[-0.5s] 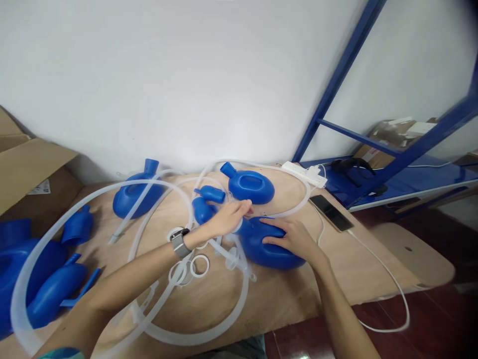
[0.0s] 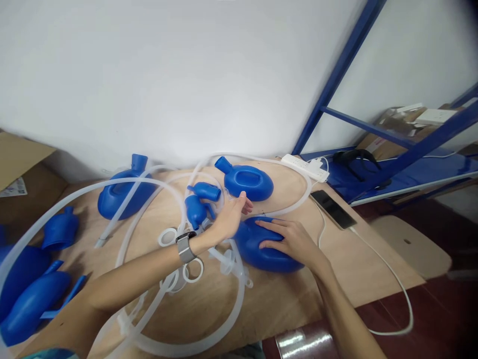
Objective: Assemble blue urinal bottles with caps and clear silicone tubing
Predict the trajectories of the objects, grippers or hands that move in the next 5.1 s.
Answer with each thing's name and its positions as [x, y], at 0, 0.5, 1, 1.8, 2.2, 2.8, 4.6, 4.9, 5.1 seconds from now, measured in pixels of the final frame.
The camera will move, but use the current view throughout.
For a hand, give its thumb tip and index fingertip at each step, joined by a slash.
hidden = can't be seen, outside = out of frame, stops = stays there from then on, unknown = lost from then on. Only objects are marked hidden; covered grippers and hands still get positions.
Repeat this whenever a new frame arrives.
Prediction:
blue urinal bottle: [267, 246] [266, 253] [265, 256] [265, 253] [265, 253] [267, 251] [262, 252] stops
clear silicone tube with cap: [78, 193] [78, 193] [78, 193] [112, 214] [112, 219] [88, 225] [110, 169] [124, 177] [133, 182]
left hand: [245, 189]/[252, 208] [260, 203]/[260, 214] [151, 254]/[167, 250] [132, 299]/[165, 262] [201, 225]/[216, 197] [219, 205]/[215, 202] [221, 234]/[230, 209] unknown
right hand: [259, 242]/[254, 221] [261, 238]/[256, 221] [263, 235]/[261, 218] [263, 234]/[262, 219] [263, 235]/[262, 219] [263, 235]/[261, 220] [267, 234]/[271, 223] [264, 235]/[270, 225] [263, 236]/[269, 225]

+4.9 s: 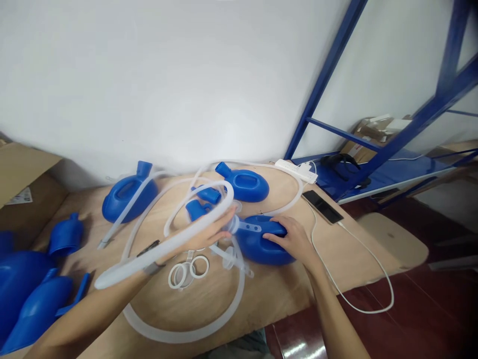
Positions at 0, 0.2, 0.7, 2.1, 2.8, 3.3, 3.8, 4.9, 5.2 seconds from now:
blue urinal bottle: [263, 241] [262, 241] [262, 242] [270, 247] [268, 249] [271, 248] [263, 239] stops
clear silicone tube with cap: [135, 181] [146, 185] [180, 213] [223, 255] [220, 249] [229, 265] [218, 254] [195, 242] [220, 273]
right hand: [263, 230]/[268, 221] [262, 231]/[267, 221] [263, 231]/[266, 222] [252, 220]/[260, 223] [250, 226]/[261, 221] [255, 220]/[265, 219] [252, 210]/[249, 194] [270, 202]/[274, 188] [260, 204]/[260, 189]

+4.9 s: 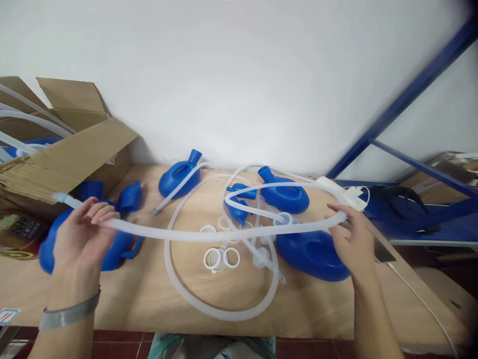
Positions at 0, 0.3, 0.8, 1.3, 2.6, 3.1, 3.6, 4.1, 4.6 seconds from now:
clear silicone tube with cap: [250, 233] [248, 270] [239, 297] [236, 279] [237, 255] [239, 274] [220, 251] [227, 260] [239, 272]
blue funnel cup with handle: [237, 207] [237, 207] [232, 201] [229, 205] [259, 183] [257, 190] [254, 199] [246, 185] [274, 184]
left hand: [97, 199]/[102, 207] [45, 203]/[83, 196] [156, 210]/[164, 217] [196, 182]/[187, 197] [215, 196]/[219, 194] [217, 190]/[212, 212] [205, 188]/[206, 212] [211, 181]/[211, 200] [220, 187]/[228, 205]
right hand: [324, 217]/[328, 205] [313, 217]/[314, 201] [226, 213]/[229, 208] [222, 199]/[225, 192] [261, 181]/[272, 169] unknown

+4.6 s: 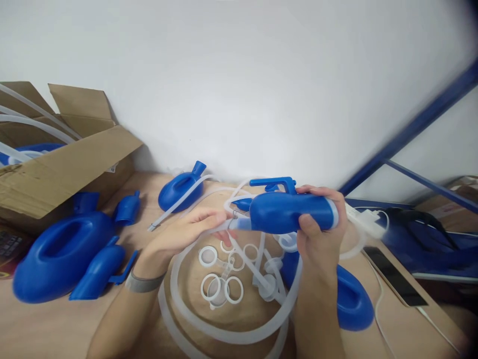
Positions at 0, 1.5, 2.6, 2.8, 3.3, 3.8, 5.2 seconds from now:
clear silicone tube with cap: [250, 337] [251, 341] [255, 350] [253, 347] [255, 336] hidden [253, 354]
blue funnel cup with handle: [291, 212] [279, 220] [281, 224] [278, 219] [265, 219] [269, 217] [271, 215]
left hand: [228, 213]/[235, 234] [233, 239]/[222, 240] [232, 217]/[224, 232] [236, 228]/[234, 236] [232, 243]/[232, 250] unknown
right hand: [298, 210]/[309, 194] [274, 220]/[287, 196] [276, 234]/[299, 217] [272, 219]/[292, 207] [272, 198]/[272, 201] [276, 199]/[276, 199] [276, 201]/[278, 197]

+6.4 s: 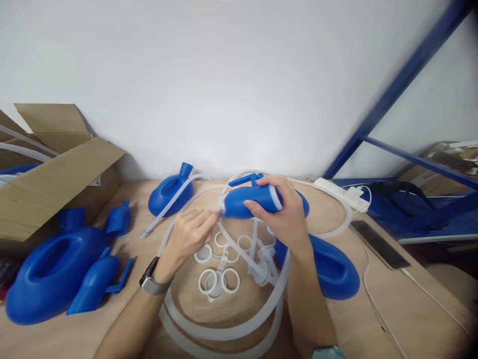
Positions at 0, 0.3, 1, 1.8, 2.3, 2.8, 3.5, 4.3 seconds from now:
clear silicone tube with cap: [243, 330] [242, 331] [246, 328] [217, 323] [221, 324] [220, 319] [224, 333] [217, 336]
blue funnel cup with handle: [250, 201] [251, 202] [268, 201] [161, 185] [171, 195] [172, 198] [183, 203] [218, 215]
white sealing ring: [203, 252] [203, 252] [203, 252] [201, 248] [210, 227] [201, 225] [201, 225] hidden
translucent cap with strap: [203, 254] [203, 254] [203, 254] [203, 254] [203, 254] [198, 242] [224, 212] [225, 221]
left hand: [214, 217]/[217, 222] [216, 217]/[218, 219] [216, 233]/[208, 189] [170, 206]/[148, 173] [174, 213]/[164, 180] [175, 213]/[168, 186] [183, 217]/[179, 190] [206, 224]/[209, 196]
right hand: [247, 198]/[257, 186] [248, 199]/[258, 185] [262, 199]/[284, 178] [205, 257]/[205, 255] [215, 230]/[215, 222] [205, 241]/[203, 240] [237, 202]/[230, 201] [243, 192]/[227, 199]

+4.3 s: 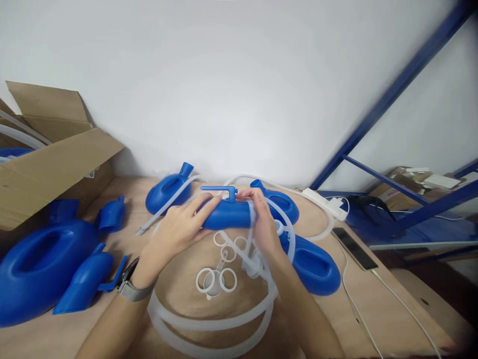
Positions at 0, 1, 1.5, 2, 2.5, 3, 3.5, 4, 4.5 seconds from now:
clear silicone tube with cap: [228, 323] [220, 349] [226, 331] [228, 306] [234, 301] [234, 299] [235, 302] [233, 302] [289, 344]
blue funnel cup with handle: [227, 213] [218, 237] [228, 217] [222, 211] [232, 215] [232, 213] [234, 214] [216, 208] [155, 165]
translucent cap with strap: [252, 213] hidden hidden [244, 207] [252, 213] [253, 212] [255, 213] [242, 204] [148, 130]
left hand: [214, 222]/[220, 195] [223, 252]/[231, 215] [213, 222]/[222, 199] [204, 211]/[219, 198] [206, 212]/[224, 201] [207, 211]/[224, 201] [207, 213]/[227, 204] [213, 215]/[209, 190] [147, 179]/[180, 171]
right hand: [255, 193]/[238, 198] [244, 293]/[227, 234] [246, 208]/[234, 187] [237, 200]/[233, 194] [244, 194]/[238, 200] [243, 194]/[240, 195] [239, 196]/[238, 192] [261, 200]/[256, 187] [311, 257]/[308, 246]

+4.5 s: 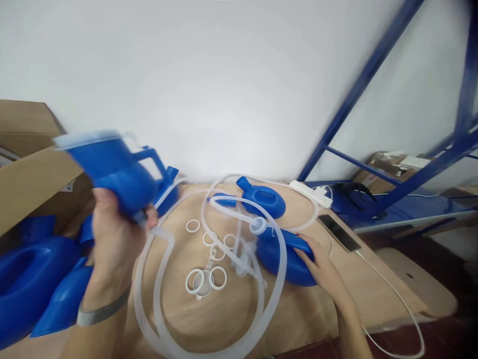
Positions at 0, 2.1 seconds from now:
blue urinal bottle: [290, 257] [292, 269]
clear silicone tube with cap: [258, 329] [257, 298]
blue funnel cup with handle: [116, 172] [299, 234]
translucent cap with strap: [88, 138] [301, 214]
left hand: [105, 186]/[148, 175] [298, 250]/[306, 231]

